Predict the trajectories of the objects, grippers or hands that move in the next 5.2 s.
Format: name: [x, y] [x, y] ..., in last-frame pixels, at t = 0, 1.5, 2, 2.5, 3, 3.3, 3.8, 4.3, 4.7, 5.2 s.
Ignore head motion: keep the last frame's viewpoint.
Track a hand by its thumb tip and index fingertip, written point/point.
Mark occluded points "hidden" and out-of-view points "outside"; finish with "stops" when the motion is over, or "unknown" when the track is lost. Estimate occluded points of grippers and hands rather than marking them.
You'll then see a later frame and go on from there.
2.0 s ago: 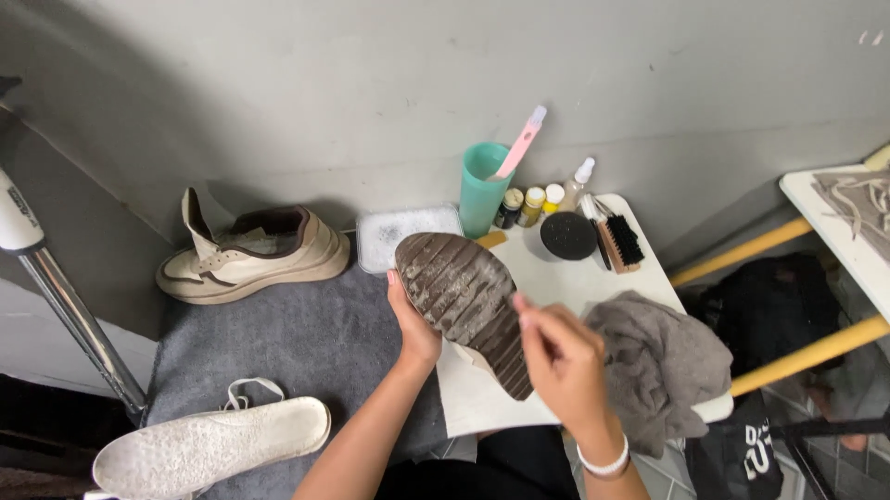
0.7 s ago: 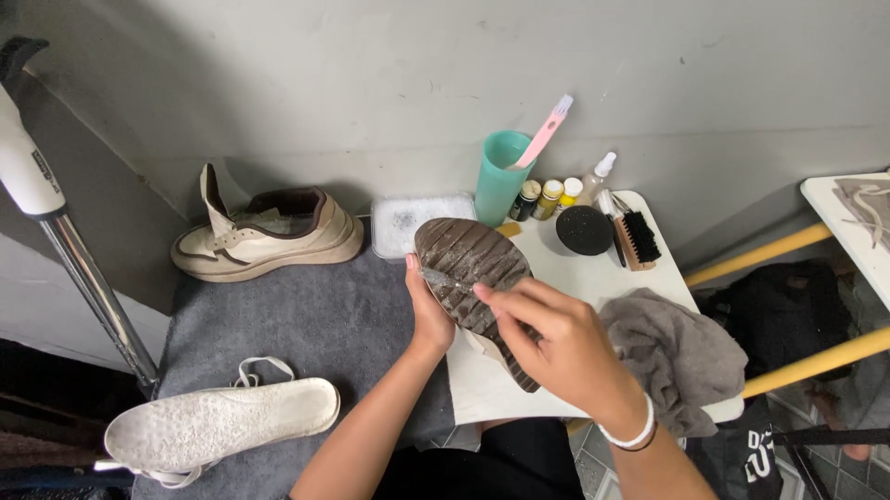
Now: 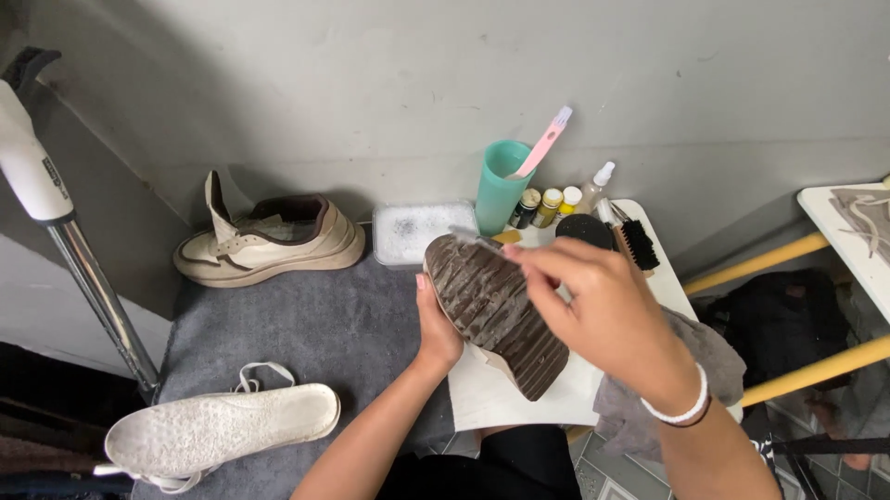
clear plastic toothbrush: [501, 249] [482, 242] [472, 246] [477, 253] [476, 237] [480, 235] [490, 234] [492, 237] [496, 236] [499, 223]
left hand: [418, 274]/[457, 248] [428, 287]/[469, 277] [428, 280]/[467, 264] [423, 282]/[463, 259] [424, 285]/[469, 271] [426, 282]/[471, 264] [426, 277]/[471, 254] [419, 277]/[465, 254] stops
right hand: [525, 277]/[503, 275] [510, 231]/[486, 244] [499, 239]/[476, 256] [499, 230]/[475, 248] [501, 237]/[477, 253] [504, 225]/[480, 237] [517, 228]/[488, 236] [515, 223]/[486, 228] [521, 228]/[492, 234] [526, 231]/[499, 237]

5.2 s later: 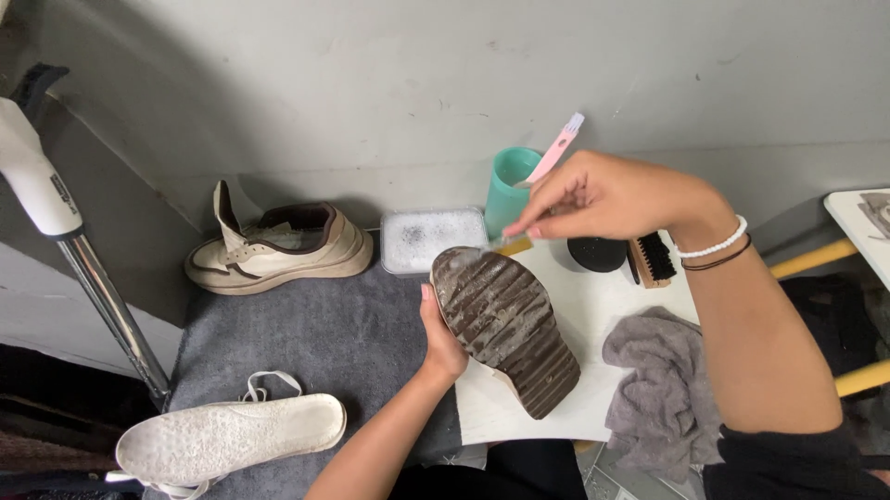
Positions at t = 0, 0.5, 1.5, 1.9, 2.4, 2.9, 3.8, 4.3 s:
clear plastic toothbrush: [506, 237] [498, 266] [499, 290] [504, 296] [502, 288] [492, 283] [524, 301] [523, 270]
left hand: [422, 287]/[470, 262] [419, 284]/[464, 258] [416, 281]/[465, 254] [419, 280]/[468, 254] [417, 277]/[461, 250] [416, 285]/[457, 261] [414, 279]/[457, 251] [414, 278]/[454, 251]
right hand: [534, 246]/[506, 252] [526, 255]/[501, 261] [524, 275]/[500, 285] [525, 286]/[505, 297] [527, 283]/[508, 292] [524, 291]/[503, 303] [540, 288]/[525, 299] [550, 271]/[532, 280]

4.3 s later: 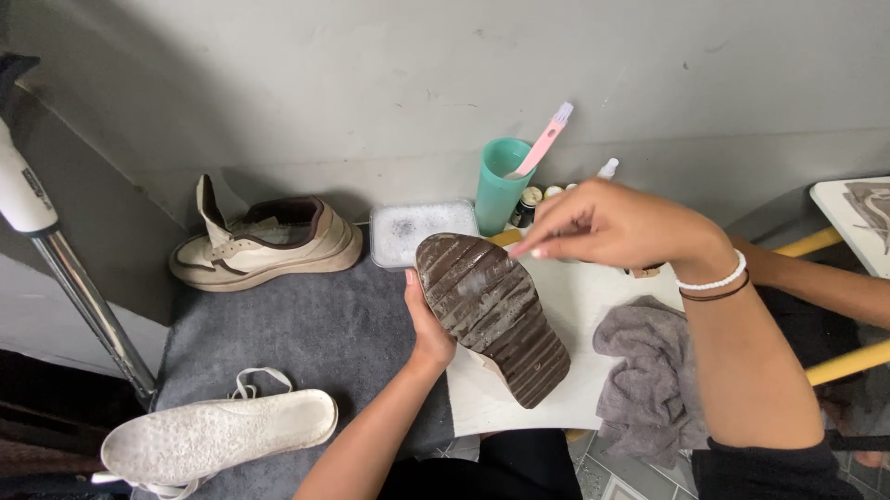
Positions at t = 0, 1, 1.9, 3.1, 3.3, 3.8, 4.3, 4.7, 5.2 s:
clear plastic toothbrush: [513, 258] [520, 260] [533, 257] [547, 261] [549, 262] [548, 250] [571, 254] [494, 357] [525, 319]
right hand: [541, 258]/[522, 268] [544, 254]/[522, 259] [557, 259]/[534, 265] [567, 248]/[542, 250] [567, 250]/[543, 252] [571, 251]/[546, 252] [574, 281]/[564, 260] [513, 378]/[503, 354] [535, 339]/[528, 317]

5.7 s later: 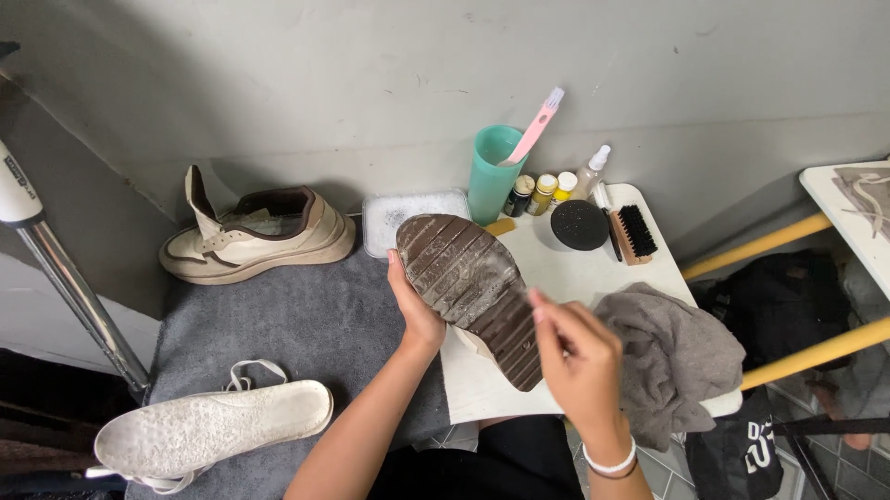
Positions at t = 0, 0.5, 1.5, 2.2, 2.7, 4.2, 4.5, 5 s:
sneaker with dark brown ridged sole: [473, 294] [471, 292] [476, 293] [475, 297] [478, 301] [491, 304] [489, 304] [484, 302]
clear plastic toothbrush: [530, 296] [492, 310] [473, 289] [461, 293] [462, 297] [408, 204] [411, 207] [418, 196]
left hand: [388, 254]/[425, 230] [389, 254]/[430, 236] [395, 263]/[435, 242] [398, 267]/[442, 244] [400, 267]/[447, 244] [414, 277]/[460, 273] [410, 275]/[452, 278] [408, 270]/[453, 275]
right hand: [535, 319]/[527, 297] [501, 334]/[491, 311] [496, 312]/[480, 284] [490, 311]/[467, 285] [493, 315]/[473, 286] [417, 199]/[414, 202] [419, 207]/[419, 210] [422, 195]/[426, 202]

